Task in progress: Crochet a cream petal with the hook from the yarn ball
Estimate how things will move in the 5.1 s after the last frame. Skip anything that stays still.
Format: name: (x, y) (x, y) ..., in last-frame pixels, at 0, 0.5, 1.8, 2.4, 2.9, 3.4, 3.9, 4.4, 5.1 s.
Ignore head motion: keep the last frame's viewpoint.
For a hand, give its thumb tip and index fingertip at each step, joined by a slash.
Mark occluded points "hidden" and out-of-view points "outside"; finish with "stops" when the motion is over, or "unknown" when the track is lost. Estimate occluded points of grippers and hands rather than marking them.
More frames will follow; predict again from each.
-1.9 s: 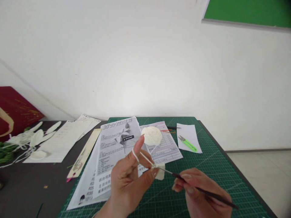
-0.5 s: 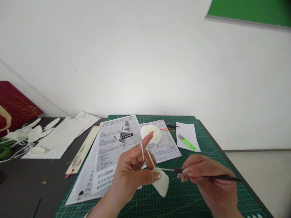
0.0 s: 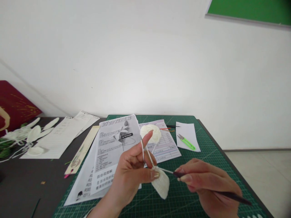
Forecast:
dark-handled crochet hook: (203, 186) (204, 192) (198, 190) (206, 187) (203, 180) (200, 179) (192, 172) (188, 170) (189, 181)
cream crocheted petal: (161, 183) (160, 184) (160, 182) (160, 188) (160, 189) (163, 177) (168, 169) (167, 168) (164, 160)
left hand: (160, 173)/(152, 133) (159, 172)/(152, 134) (159, 170)/(154, 134) (160, 176)/(159, 135) (159, 178)/(160, 137) (161, 166)/(153, 131) (162, 163)/(148, 133) (161, 160)/(144, 130) (160, 160)/(133, 133)
right hand: (194, 184)/(185, 183) (207, 199)/(185, 187) (192, 194)/(183, 187) (188, 184)/(187, 182) (192, 182)/(190, 178) (187, 178)/(188, 175) (182, 172)/(187, 166) (181, 173)/(183, 166) (175, 177)/(174, 172)

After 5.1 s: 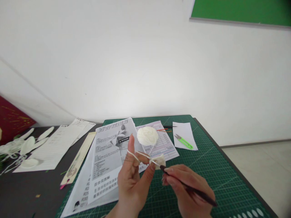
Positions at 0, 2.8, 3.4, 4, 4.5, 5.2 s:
dark-handled crochet hook: (183, 182) (199, 181) (176, 161) (171, 158) (167, 157) (163, 156)
cream crocheted petal: (159, 162) (153, 185) (159, 175) (156, 168) (155, 166) (153, 162)
left hand: (154, 163)/(128, 137) (156, 176)/(151, 139) (153, 171)/(146, 142) (151, 167)/(143, 140) (151, 161)/(142, 138) (147, 159)/(126, 137)
right hand: (170, 179)/(168, 174) (192, 182)/(190, 174) (176, 157)/(171, 157) (168, 154)/(164, 155) (167, 152)/(161, 154) (165, 152)/(160, 150)

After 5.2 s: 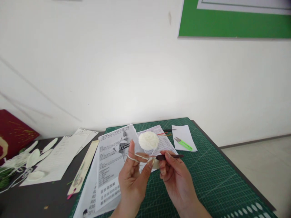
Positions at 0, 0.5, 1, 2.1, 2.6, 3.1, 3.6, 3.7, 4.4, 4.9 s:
dark-handled crochet hook: (164, 157) (168, 157) (168, 159) (172, 186) (174, 190) (175, 190) (177, 191) (180, 190) (190, 186) (190, 185)
cream crocheted petal: (155, 163) (155, 163) (154, 164) (156, 160) (154, 173) (157, 177) (158, 178) (158, 179) (156, 189) (151, 201)
left hand: (150, 162)/(130, 142) (147, 163)/(132, 144) (148, 167)/(132, 151) (149, 164)/(129, 145) (153, 166)/(139, 138) (155, 170)/(138, 138) (156, 170)/(143, 140) (155, 170)/(144, 140) (156, 175)/(148, 140) (152, 185)/(157, 146)
right hand: (165, 154)/(161, 153) (170, 154)/(167, 154) (169, 157)/(165, 156) (158, 179)/(155, 168) (164, 185)/(162, 183) (171, 194)/(170, 189) (176, 196)/(177, 190) (178, 195)/(178, 190) (188, 192)/(184, 188) (190, 190)/(186, 189)

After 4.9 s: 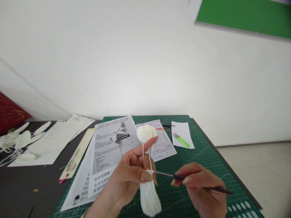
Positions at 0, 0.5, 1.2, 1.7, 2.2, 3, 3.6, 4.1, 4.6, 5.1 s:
dark-handled crochet hook: (192, 182) (181, 165) (166, 156) (167, 156) (164, 153) (167, 155) (176, 158) (185, 160) (186, 161) (188, 162)
cream crocheted petal: (150, 196) (159, 182) (155, 174) (158, 173) (159, 169) (158, 175) (158, 170) stops
left hand: (151, 179)/(158, 140) (162, 175)/(157, 138) (159, 159)/(153, 135) (161, 161)/(155, 137) (160, 156)/(155, 136) (162, 163)/(153, 138) (157, 168)/(153, 141) (154, 168)/(153, 141) (155, 168)/(153, 140) (158, 167)/(152, 140)
right hand: (191, 187)/(188, 186) (183, 164)/(179, 163) (169, 154)/(165, 154) (171, 155)/(168, 154) (169, 150)/(165, 150) (172, 151)/(169, 152) (184, 154)/(179, 156) (190, 159)/(185, 161) (192, 160)/(186, 162) (193, 161)/(188, 163)

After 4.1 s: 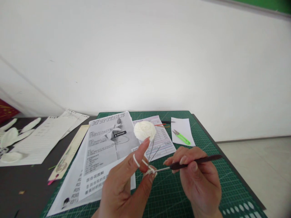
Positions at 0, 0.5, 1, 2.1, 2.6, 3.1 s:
dark-handled crochet hook: (187, 164) (189, 165) (191, 166) (190, 184) (171, 188) hidden
cream crocheted petal: (152, 174) (153, 174) (154, 174) (151, 168) (148, 163) (144, 163)
left hand: (150, 172)/(149, 141) (151, 172)/(148, 140) (155, 171)/(148, 140) (149, 166)/(144, 138) (147, 162)/(141, 136) (143, 166)/(136, 143)
right hand: (194, 162)/(187, 166) (196, 164)/(189, 167) (198, 166)/(191, 168) (190, 191)/(183, 184) (172, 206)/(167, 201) unknown

